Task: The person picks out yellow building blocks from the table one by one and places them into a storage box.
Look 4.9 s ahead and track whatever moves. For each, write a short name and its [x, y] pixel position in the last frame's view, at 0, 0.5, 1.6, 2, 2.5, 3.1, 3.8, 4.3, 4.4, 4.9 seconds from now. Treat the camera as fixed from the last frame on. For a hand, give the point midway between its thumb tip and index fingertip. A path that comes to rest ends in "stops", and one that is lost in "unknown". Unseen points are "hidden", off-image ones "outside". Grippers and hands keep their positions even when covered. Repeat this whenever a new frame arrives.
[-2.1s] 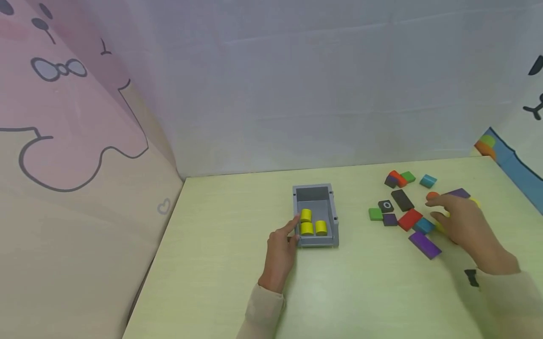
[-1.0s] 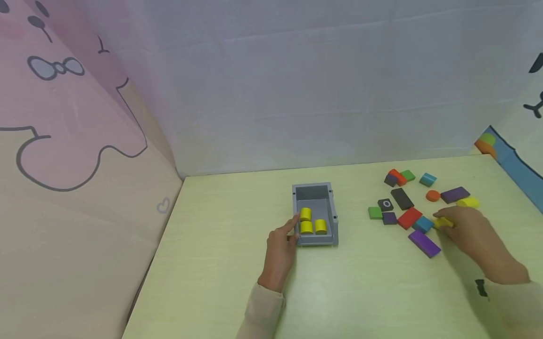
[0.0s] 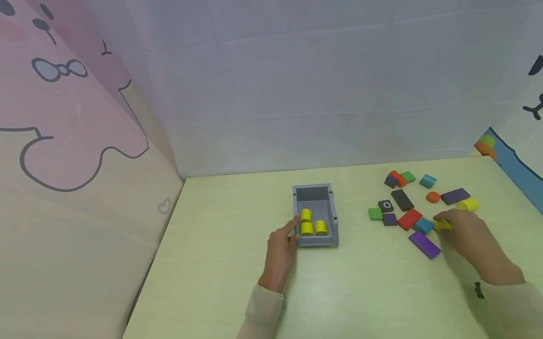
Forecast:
yellow rounded block: [442, 225] [445, 224] [435, 209] [414, 207] [404, 205] [390, 201] [375, 200] [365, 199] [364, 199] [353, 197]
right hand: [436, 228] [440, 226] [428, 214] [412, 209] [402, 207] [389, 204] [372, 203] [362, 202] [360, 201] [349, 199]

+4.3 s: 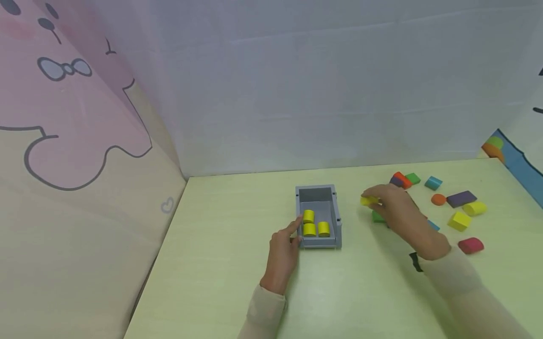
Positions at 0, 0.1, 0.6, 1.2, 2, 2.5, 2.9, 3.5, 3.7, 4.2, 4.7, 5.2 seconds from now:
yellow rounded block: [369, 201] [367, 201] [357, 198] [344, 198] [326, 202] [322, 206] [319, 210] [318, 214] [319, 216] [318, 217] stops
right hand: [365, 203] [364, 203] [352, 201] [341, 200] [325, 205] [320, 209] [316, 214] [316, 219] stops

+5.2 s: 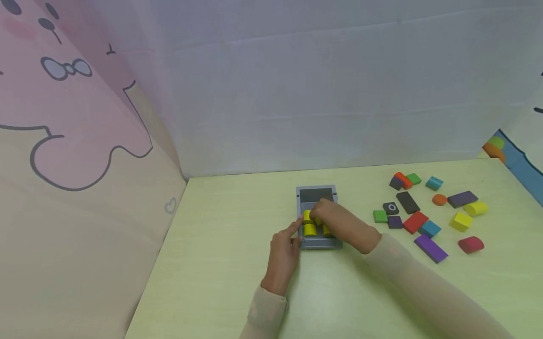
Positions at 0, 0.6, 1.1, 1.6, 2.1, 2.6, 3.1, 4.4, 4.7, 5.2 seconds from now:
right hand: [315, 222] [315, 222] [313, 221] [312, 220] [314, 218] [319, 214] [333, 207] [398, 208] [411, 211] [432, 217]

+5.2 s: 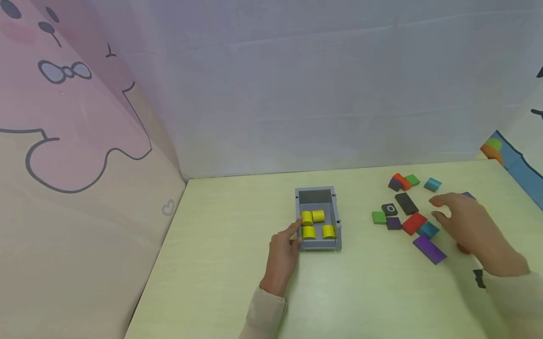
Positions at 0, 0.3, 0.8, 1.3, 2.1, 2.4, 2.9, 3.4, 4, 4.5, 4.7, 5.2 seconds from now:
yellow cube block: [460, 216] [460, 216] [460, 221] [459, 222] [458, 220] [455, 211] [430, 202] [410, 201] [389, 198] [376, 197] [371, 196] [359, 195]
right hand: [430, 211] [442, 217] [455, 223] [457, 226] [457, 221] [451, 215] [428, 205] [411, 203] [390, 201] [376, 198] [372, 198] [358, 197]

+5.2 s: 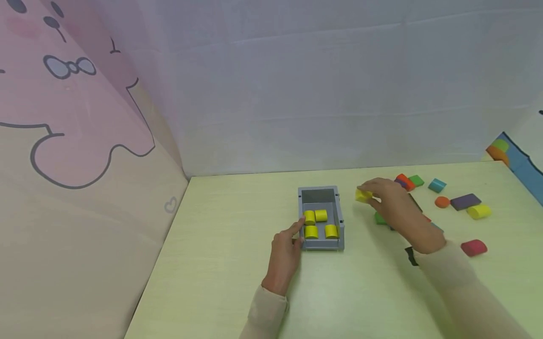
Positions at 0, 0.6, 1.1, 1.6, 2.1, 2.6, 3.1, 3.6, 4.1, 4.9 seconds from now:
yellow cube block: [363, 195] [339, 195] [324, 196] [315, 200] [312, 202] [310, 203] [310, 205] stops
right hand: [361, 197] [338, 196] [322, 198] [312, 200] [308, 202] [306, 203] [306, 204] [306, 209] stops

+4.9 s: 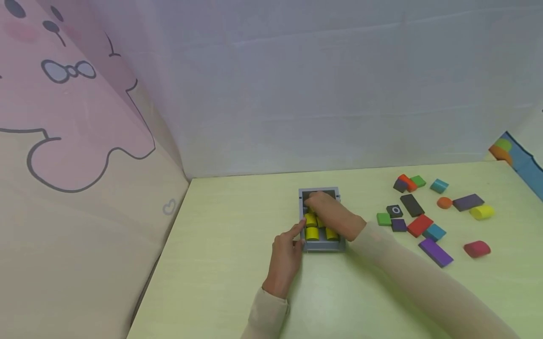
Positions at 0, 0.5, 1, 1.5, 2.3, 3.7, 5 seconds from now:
right hand: [309, 213] [313, 207] [320, 200] [338, 197] [375, 194] [431, 208] [480, 217]

